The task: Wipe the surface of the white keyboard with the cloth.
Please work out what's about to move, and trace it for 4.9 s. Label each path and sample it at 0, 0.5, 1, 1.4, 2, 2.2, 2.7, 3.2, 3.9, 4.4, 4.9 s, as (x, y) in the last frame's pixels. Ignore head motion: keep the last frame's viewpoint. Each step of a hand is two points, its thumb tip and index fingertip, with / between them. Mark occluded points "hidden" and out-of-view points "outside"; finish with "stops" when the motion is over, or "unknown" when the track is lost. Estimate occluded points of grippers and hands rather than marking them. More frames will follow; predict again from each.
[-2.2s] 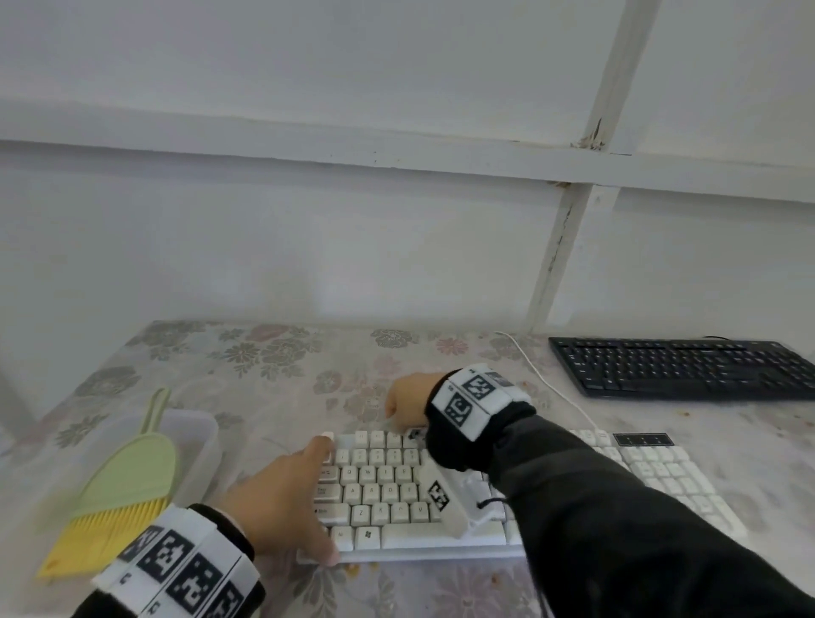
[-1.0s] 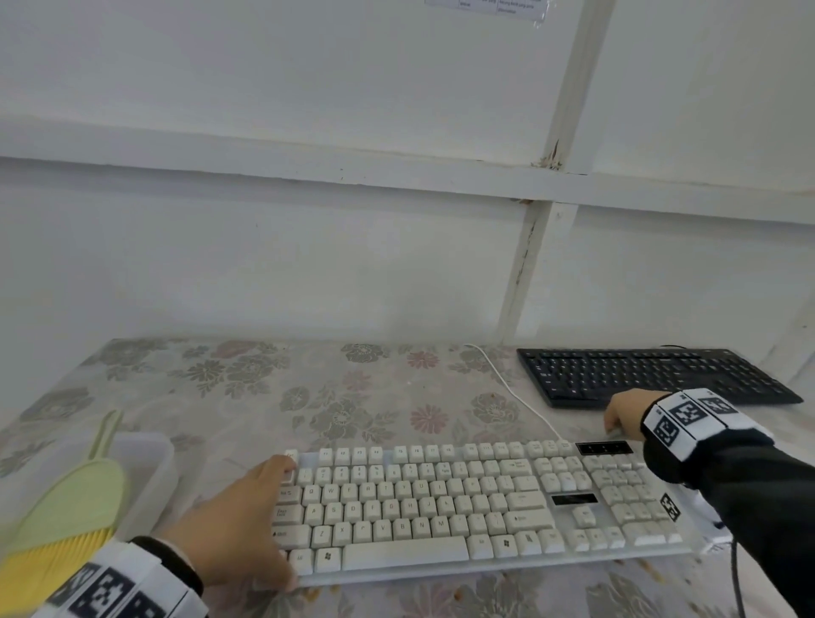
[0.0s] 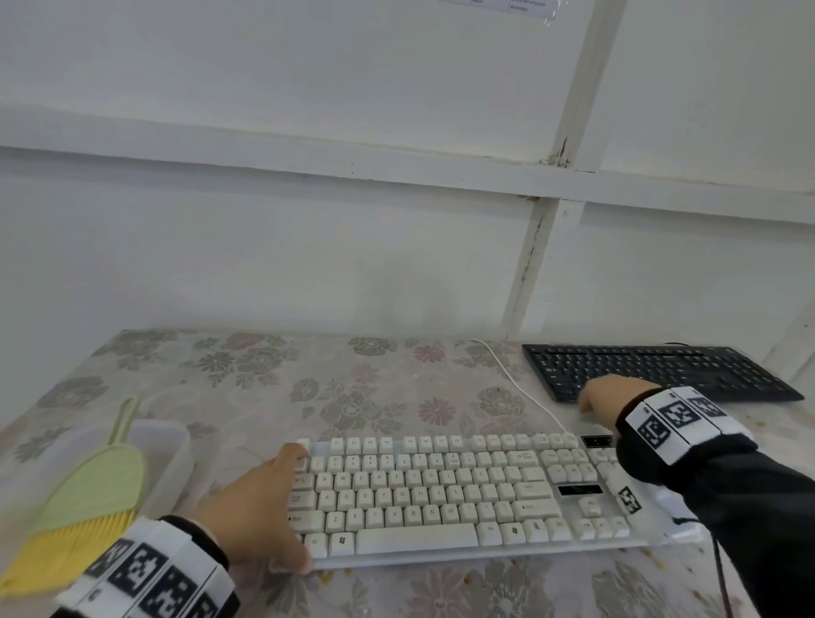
small grey cloth: hidden (311, 435) (312, 439) (312, 442) (313, 446) (341, 418) (352, 445) (365, 414) (393, 439) (446, 440) (415, 439)
left hand: (317, 557)/(315, 445) (312, 560)/(307, 467) (310, 560)/(306, 471) (312, 561)/(305, 467) (310, 561)/(307, 471) (312, 560)/(305, 467) (314, 560)/(307, 463) stops
right hand: (580, 407)/(576, 404) (312, 427)/(311, 431) (318, 433)/(322, 427) (345, 412)/(344, 421) (325, 446)/(330, 444) (340, 420)/(340, 418) (370, 438)/(372, 460) (349, 413)/(355, 422) (408, 432)/(418, 444) (440, 430)/(476, 446) (422, 426)/(424, 451)

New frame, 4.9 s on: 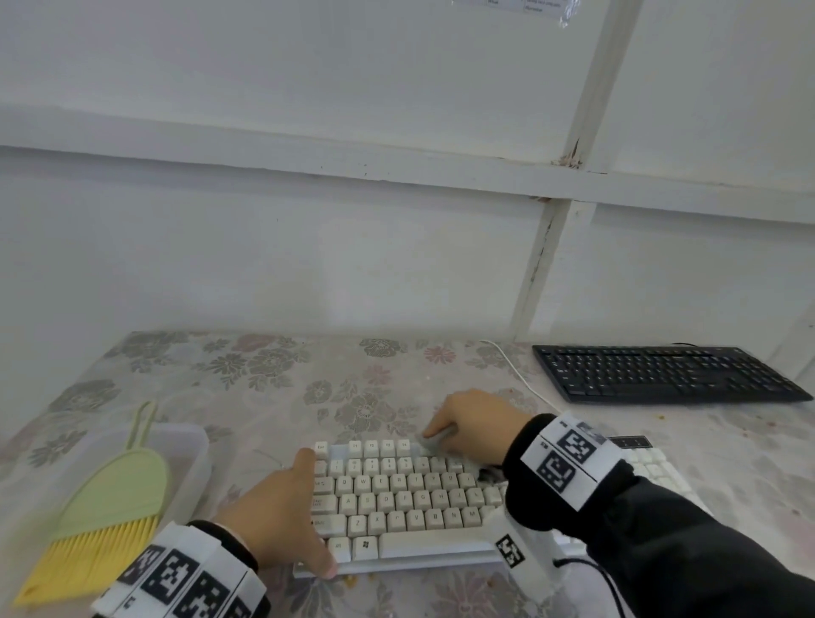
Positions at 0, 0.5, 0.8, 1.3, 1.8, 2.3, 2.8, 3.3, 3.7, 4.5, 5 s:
small grey cloth: (436, 441) (511, 439) (477, 431) (521, 441) (581, 439) (563, 438) (578, 442) (647, 438) (568, 409) (402, 467) (319, 474)
left hand: (342, 567)/(329, 460) (343, 564)/(329, 459) (343, 563)/(329, 457) (343, 562)/(329, 454) (344, 564)/(330, 452) (345, 568)/(329, 455) (343, 565)/(329, 454) (344, 567)/(331, 456) (341, 561)/(328, 453) (334, 570)/(327, 459) (319, 577)/(321, 462)
right hand: (441, 428)/(445, 453) (522, 432)/(512, 437) (473, 423)/(480, 447) (520, 431)/(547, 454) (582, 434)/(584, 456) (569, 434)/(569, 444) (581, 434)/(576, 442) (655, 437)/(664, 448) (552, 411)/(557, 425) (418, 461)/(426, 471) (319, 459)/(329, 474)

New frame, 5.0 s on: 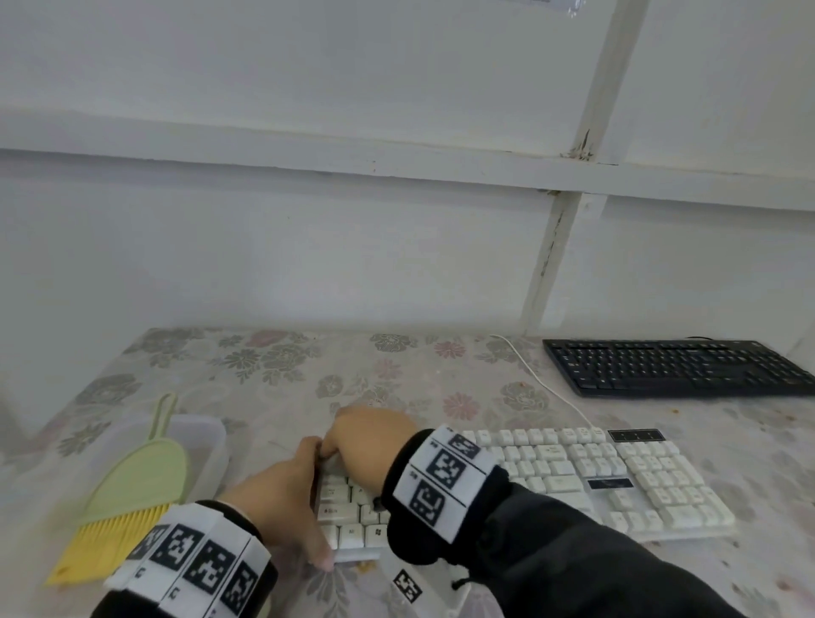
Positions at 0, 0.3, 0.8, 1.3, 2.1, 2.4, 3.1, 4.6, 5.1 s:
small grey cloth: (331, 464) (420, 456) (349, 465) (475, 447) (522, 440) (462, 459) (528, 453) (608, 448) (648, 441)
right hand: (332, 450)/(341, 464) (436, 450)/(425, 454) (354, 449)/(367, 465) (480, 433)/(495, 450) (509, 431)/(533, 454) (466, 450)/(482, 476) (534, 455)/(547, 471) (610, 437)/(612, 459) (662, 439)/(645, 438)

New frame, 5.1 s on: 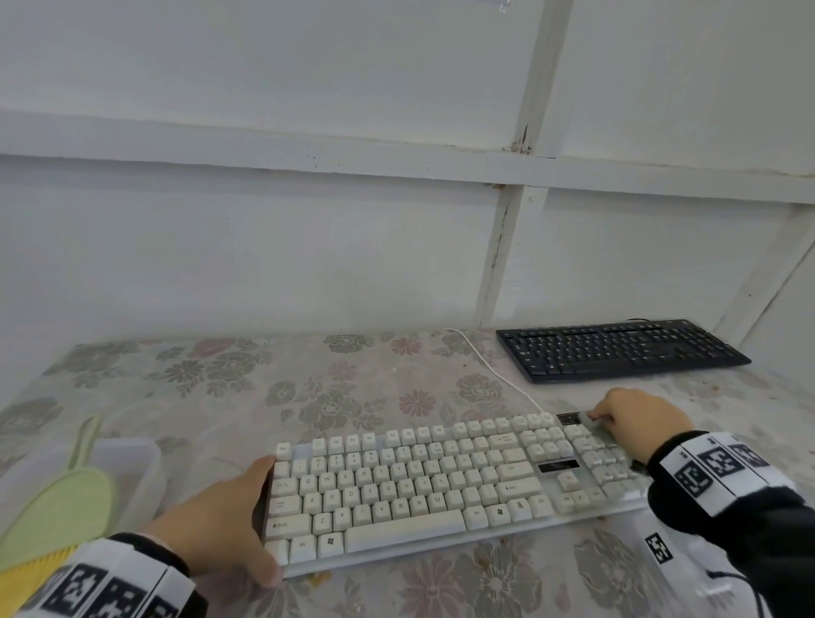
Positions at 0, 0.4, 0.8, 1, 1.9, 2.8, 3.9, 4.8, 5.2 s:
small grey cloth: (592, 422) (581, 423) (597, 414) (563, 427) (359, 478) (336, 468) (464, 469) (477, 461) (404, 469)
right hand: (604, 419)/(590, 419) (592, 423)/(576, 423) (600, 409)/(594, 406) (559, 421)/(561, 434) (362, 458)/(378, 474) (337, 451)/(347, 477) (464, 451)/(485, 487) (467, 443)/(482, 473) (399, 450)/(417, 477)

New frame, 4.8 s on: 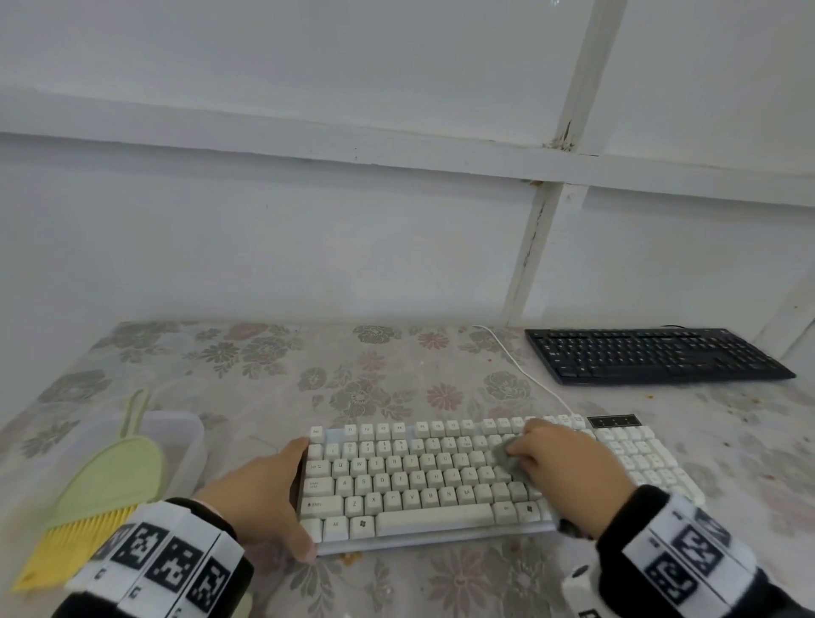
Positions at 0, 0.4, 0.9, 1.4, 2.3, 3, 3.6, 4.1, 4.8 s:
small grey cloth: (508, 457) (437, 459) (530, 460) (576, 456) (620, 441) (645, 442) (670, 447) (394, 464) (420, 479)
right hand: (500, 439)/(513, 469) (432, 440)/(449, 468) (542, 446)/(547, 475) (596, 448)/(595, 469) (626, 437)/(616, 441) (649, 437)/(638, 446) (687, 442)/(664, 440) (377, 449)/(396, 476) (421, 457)/(429, 473)

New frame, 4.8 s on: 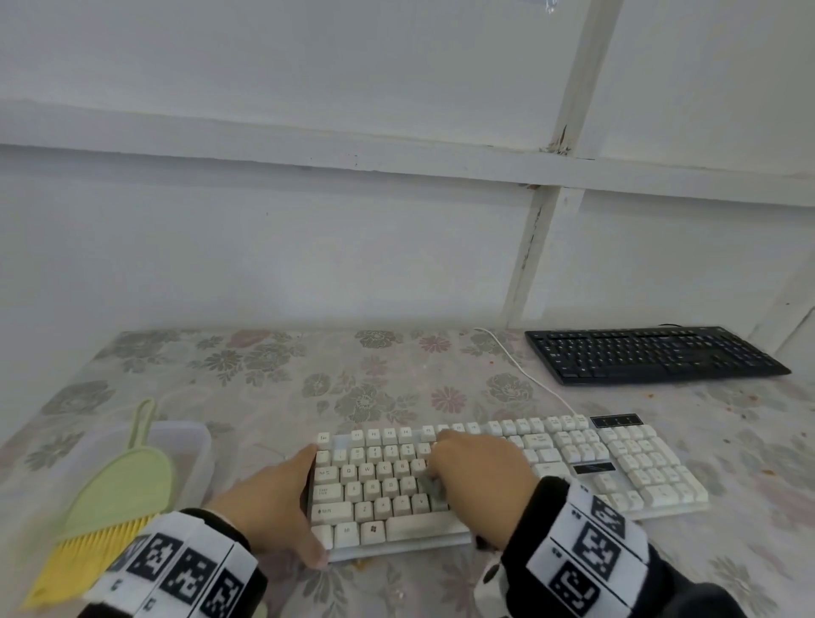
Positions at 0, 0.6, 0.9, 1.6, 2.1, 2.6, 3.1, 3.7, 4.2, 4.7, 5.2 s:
small grey cloth: (429, 483) (382, 491) (427, 479) (442, 481) (522, 479) (560, 464) (498, 479) (557, 470) (591, 473) (585, 474) (614, 465)
right hand: (430, 461)/(437, 476) (386, 476)/(399, 488) (423, 456)/(438, 474) (450, 460)/(450, 477) (532, 460)/(534, 490) (555, 449)/(556, 470) (507, 466)/(501, 487) (568, 452)/(567, 485) (603, 456)/(611, 485) (588, 454)/(580, 478) (618, 455)/(610, 463)

